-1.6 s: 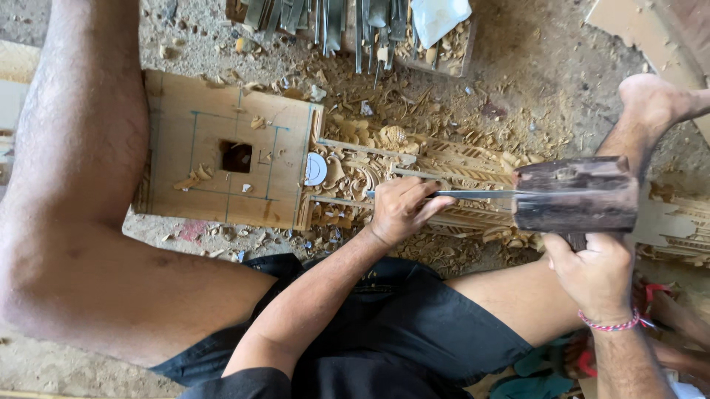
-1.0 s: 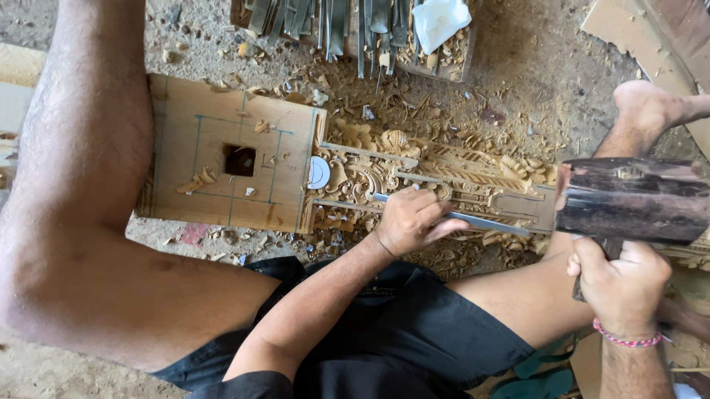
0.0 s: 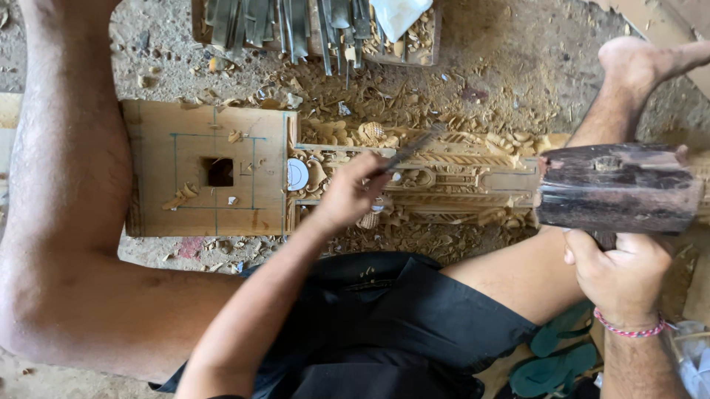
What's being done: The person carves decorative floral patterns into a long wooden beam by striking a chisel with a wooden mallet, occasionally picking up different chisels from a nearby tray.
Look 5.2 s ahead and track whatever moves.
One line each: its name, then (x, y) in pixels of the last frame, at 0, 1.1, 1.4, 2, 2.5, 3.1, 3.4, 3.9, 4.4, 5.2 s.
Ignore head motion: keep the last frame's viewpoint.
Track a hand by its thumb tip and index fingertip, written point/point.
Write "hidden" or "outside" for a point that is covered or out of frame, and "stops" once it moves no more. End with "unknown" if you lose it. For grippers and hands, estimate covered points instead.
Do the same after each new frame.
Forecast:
dark wooden mallet: (616, 196) (618, 267) (595, 262) (601, 258) (602, 264) (601, 259) (602, 256) stops
flat steel chisel: (397, 158) (334, 170) (321, 136) (357, 156) (348, 141) outside outside hidden hidden hidden
narrow steel chisel: hidden hidden hidden hidden hidden hidden hidden hidden (270, 2) (309, 52)
left hand: (384, 177)/(392, 176) (358, 180)/(360, 183) (352, 174)/(351, 174) (350, 200)/(351, 202) (338, 189)/(345, 149) (264, 24)/(265, 14) (288, 4)/outside (268, 55)/(269, 24) (280, 54)/(281, 26) (317, 85)/(316, 76)
right hand: (582, 226)/(579, 247) (576, 280)/(579, 311) (560, 276)/(567, 307) (566, 272)/(567, 293) (565, 276)/(566, 295) (566, 272)/(566, 295) stops

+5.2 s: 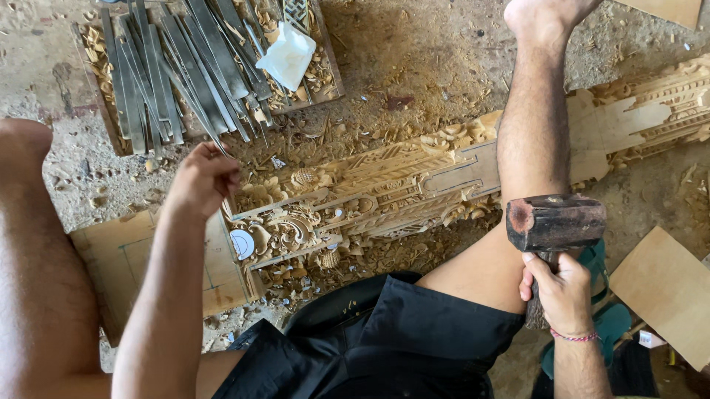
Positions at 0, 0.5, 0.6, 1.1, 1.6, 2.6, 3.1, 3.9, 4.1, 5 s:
dark wooden mallet: (554, 229) (546, 219) (543, 207) (356, 203) (195, 257) (350, 81) (392, 74) (495, 90) (512, 115) (539, 170)
narrow steel chisel: (213, 137) (279, 178) (296, 194) (274, 232) (294, 213) (334, 175) (349, 165) (382, 172) (396, 182) (398, 200)
left hand: (231, 162)/(228, 154) (318, 198)/(318, 196) (317, 201)/(318, 198) (317, 216)/(314, 222) (320, 220)/(320, 230) (340, 200)/(354, 175) (347, 197)/(367, 179) (353, 195)/(387, 188) (348, 198)/(390, 206) (444, 191)/(418, 209)
right hand: (526, 254)/(535, 279) (525, 248)/(536, 274) (523, 241)/(537, 265) (401, 223)/(409, 210) (292, 215)/(292, 230) (407, 98)/(436, 86) (442, 89)/(472, 89) (500, 137)/(536, 148) (509, 154)/(539, 172) (522, 185)/(537, 184)

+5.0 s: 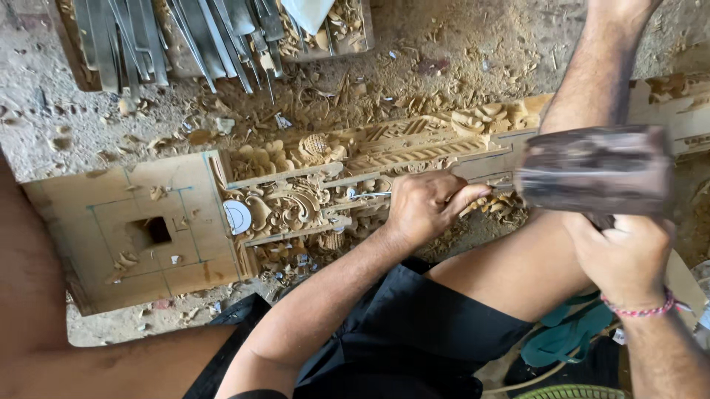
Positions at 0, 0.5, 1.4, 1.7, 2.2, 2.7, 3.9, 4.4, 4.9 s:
dark wooden mallet: (593, 176) (600, 224) (561, 278) (558, 299) (539, 296) (538, 298) (512, 322) (510, 332) (495, 318)
narrow steel chisel: (427, 191) (423, 209) (421, 224) (415, 230) (411, 234) (410, 232) (400, 239) (398, 243) (393, 254)
left hand: (486, 190)/(449, 205) (483, 217)/(453, 221) (476, 246)/(453, 241) (468, 258)/(431, 251) (463, 262)/(432, 255) (463, 263)/(438, 253) (448, 276)/(426, 263) (444, 284)/(424, 270) (438, 302)/(410, 281)
right hand: (568, 190)/(586, 192) (563, 232)/(559, 253) (516, 269)/(531, 268) (520, 285)/(543, 295) (514, 300)/(500, 326) (502, 307)/(494, 333) (477, 325)/(464, 347) (479, 335)/(457, 351) (464, 330)/(456, 351)

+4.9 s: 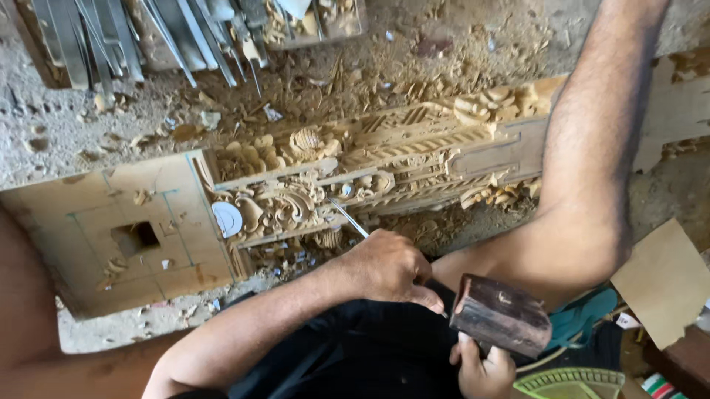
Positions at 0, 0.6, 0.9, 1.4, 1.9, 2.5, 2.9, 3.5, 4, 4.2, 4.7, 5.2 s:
dark wooden mallet: (499, 319) (564, 308) (551, 292) (546, 286) (549, 288) (548, 287) (546, 284) stops
narrow steel chisel: (393, 262) (346, 300) (294, 291) (293, 273) (313, 270) (277, 308) (288, 273) (241, 189) (62, 10) outside hidden hidden
left hand: (439, 314)/(411, 288) (401, 333)/(378, 320) (357, 303)/(346, 274) (363, 251)/(341, 200) (398, 242)/(369, 196) (360, 281)/(345, 268) (342, 253)/(330, 210) (282, 176)/(276, 168) (102, 54)/outside (97, 41)/outside (178, 24)/(135, 14) (156, 33)/(157, 35)
right hand: (467, 332)/(459, 352) (524, 314)/(513, 338) (515, 309)/(514, 334) (513, 304)/(511, 336) (517, 312)/(511, 336) (514, 304)/(516, 336) (510, 301)/(509, 334) (513, 302)/(512, 335) (514, 295)/(512, 326) (513, 295)/(510, 328) stops

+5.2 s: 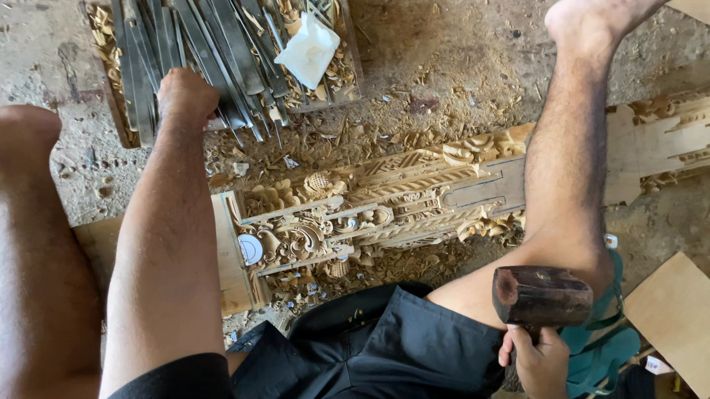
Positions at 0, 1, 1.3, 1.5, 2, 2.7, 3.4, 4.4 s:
dark wooden mallet: (541, 303) (526, 299) (510, 284) (508, 270) (472, 217) (480, 227) (519, 232) (413, 349)
thin dark steel chisel: (206, 98) (317, 182) (340, 188) (344, 190) (364, 214) (373, 218) (329, 200) (339, 244)
left hand: (205, 102)/(205, 103) (336, 213)/(336, 208) (344, 215)/(343, 208) (347, 215)/(344, 210) (335, 221)/(355, 219) (355, 217)/(361, 226) (339, 211)/(339, 210) (344, 245)/(345, 245)
right hand: (512, 322)/(510, 355) (503, 323)/(516, 361) (496, 306)/(516, 314) (496, 294)/(520, 300) (482, 252)/(506, 250) (496, 257)/(519, 267) (521, 259)/(544, 286) (454, 321)/(459, 313)

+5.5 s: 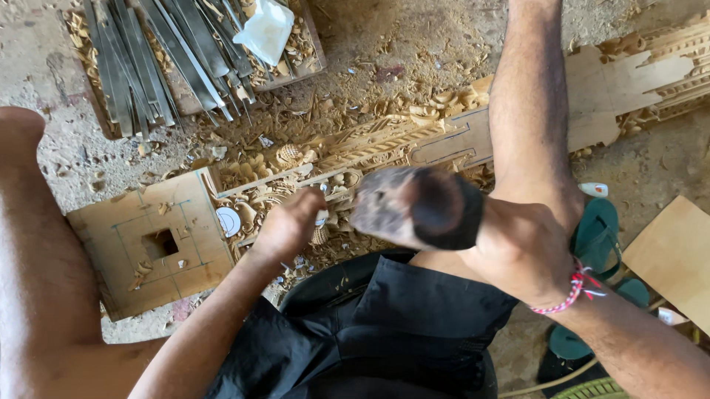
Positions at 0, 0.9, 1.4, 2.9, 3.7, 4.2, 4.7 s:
dark wooden mallet: (419, 211) (453, 201) (447, 214) (453, 221) (426, 223) (468, 207) (448, 213)
thin dark steel chisel: (313, 211) (300, 171) (305, 173) (307, 180) (347, 230) (285, 189) (291, 193)
left hand: (320, 207)/(325, 207) (315, 186)/(315, 183) (314, 186)/(317, 186) (312, 187)/(311, 184) (328, 200)/(335, 203) (309, 187)/(307, 186) (310, 188)/(309, 186)
right hand: (451, 215)/(456, 210) (463, 221)/(495, 234) (466, 227)/(503, 252) (467, 238)/(507, 257) (462, 222)/(470, 230) (480, 225)/(512, 250) (467, 225)/(501, 242)

